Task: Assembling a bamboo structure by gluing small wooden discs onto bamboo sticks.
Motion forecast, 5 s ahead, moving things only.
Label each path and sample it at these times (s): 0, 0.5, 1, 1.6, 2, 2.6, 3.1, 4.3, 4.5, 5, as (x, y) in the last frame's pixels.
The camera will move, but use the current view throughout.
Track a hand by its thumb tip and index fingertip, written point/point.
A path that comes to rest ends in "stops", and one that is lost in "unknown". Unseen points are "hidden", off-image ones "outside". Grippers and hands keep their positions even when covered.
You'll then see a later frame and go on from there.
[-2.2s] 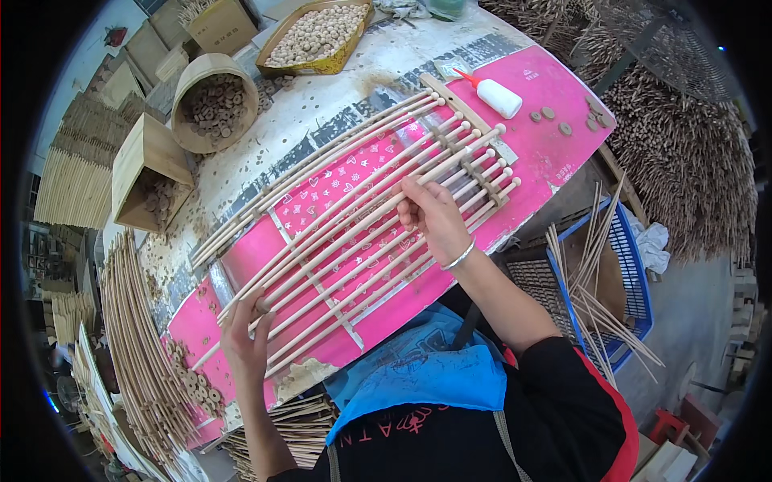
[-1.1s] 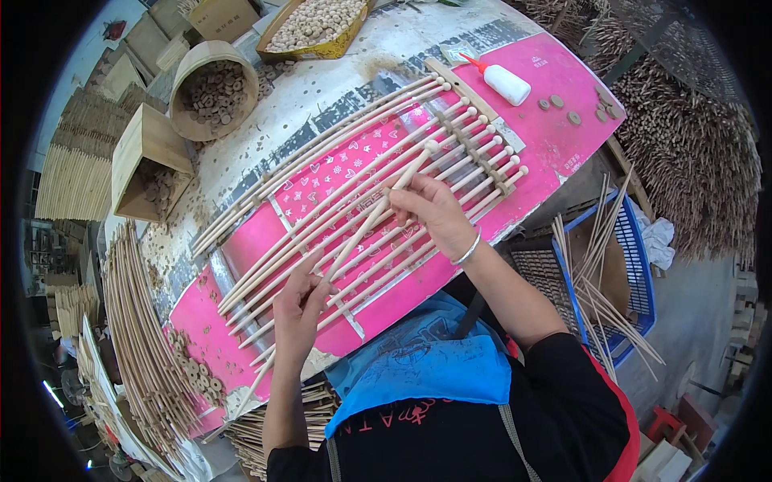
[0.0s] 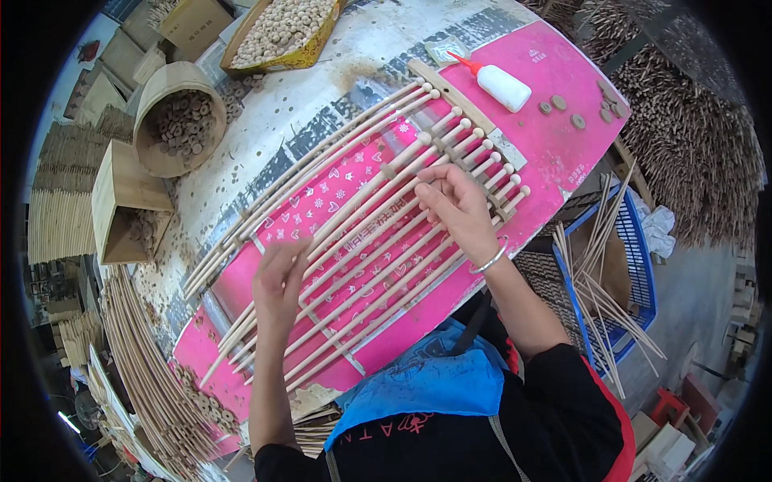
ball-tipped bamboo stick with disc: (304, 252) (317, 203) (304, 201) stops
ball-tipped bamboo stick with disc: (302, 183) (302, 183) (302, 179) (305, 237) (334, 253) (327, 287) (314, 303) (314, 210) (317, 206) (312, 210)
left hand: (303, 259)/(306, 241) (338, 190)/(342, 176) (316, 191)/(318, 170) (294, 259)/(308, 229) (262, 343)/(254, 321) (325, 311)/(301, 267) (309, 330)/(305, 306) (322, 208)/(326, 190) (330, 200)/(336, 184) (271, 206)/(270, 182)
right hand: (419, 190)/(417, 185) (440, 187)/(432, 181) (440, 195)/(432, 187) (371, 201)/(356, 203) (391, 202)/(378, 221) (345, 290)/(330, 268) (406, 225)/(392, 211) (437, 180)/(427, 181) (436, 181)/(425, 180) (435, 186)/(423, 189)

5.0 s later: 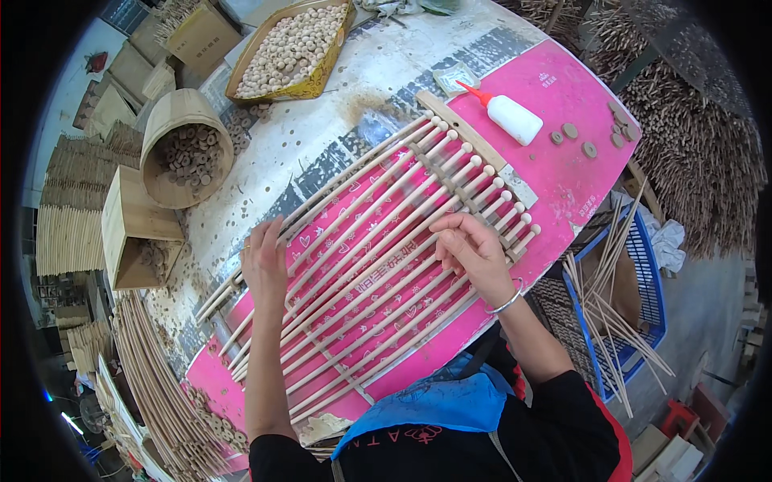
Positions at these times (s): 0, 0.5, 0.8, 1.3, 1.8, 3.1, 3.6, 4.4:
ball-tipped bamboo stick with disc: (308, 212) (300, 215) (302, 237) (347, 291) (333, 321) (353, 319) (363, 296) (353, 262)
left hand: (283, 242)/(281, 218) (280, 241)/(286, 224) (261, 292)/(268, 274) (283, 386)/(270, 366) (354, 343)/(333, 304) (349, 351)/(353, 328) (360, 321)/(368, 303) (365, 276)/(374, 255)
right hand: (446, 231)/(434, 232) (437, 251)/(426, 249) (392, 257)/(376, 246) (407, 257)/(391, 273) (364, 311)/(352, 321) (452, 263)/(440, 245) (478, 237)/(471, 231) (499, 236)/(488, 228)

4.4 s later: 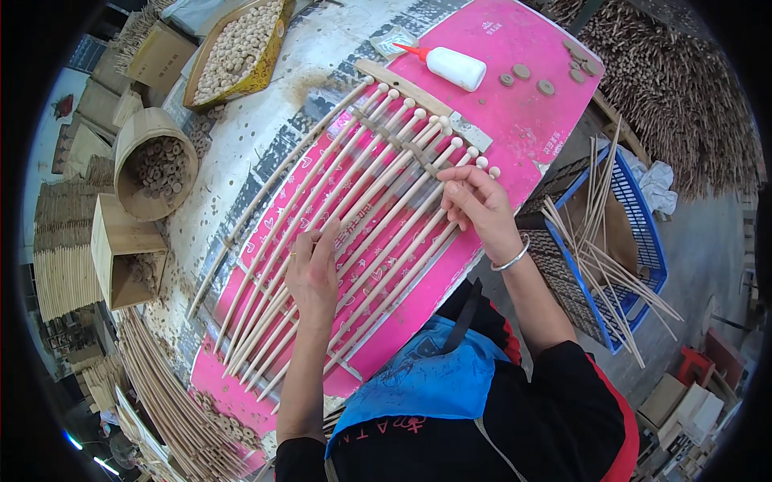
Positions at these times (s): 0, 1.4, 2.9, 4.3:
ball-tipped bamboo stick with disc: (268, 184) (291, 261) (304, 307) (283, 219)
left hand: (330, 248)/(333, 225) (240, 345)/(232, 324) (288, 356)/(279, 335) (276, 214)/(276, 202)
right hand: (451, 183)/(441, 178) (310, 218)/(302, 227) (334, 247)/(326, 230) (425, 116)/(417, 113)

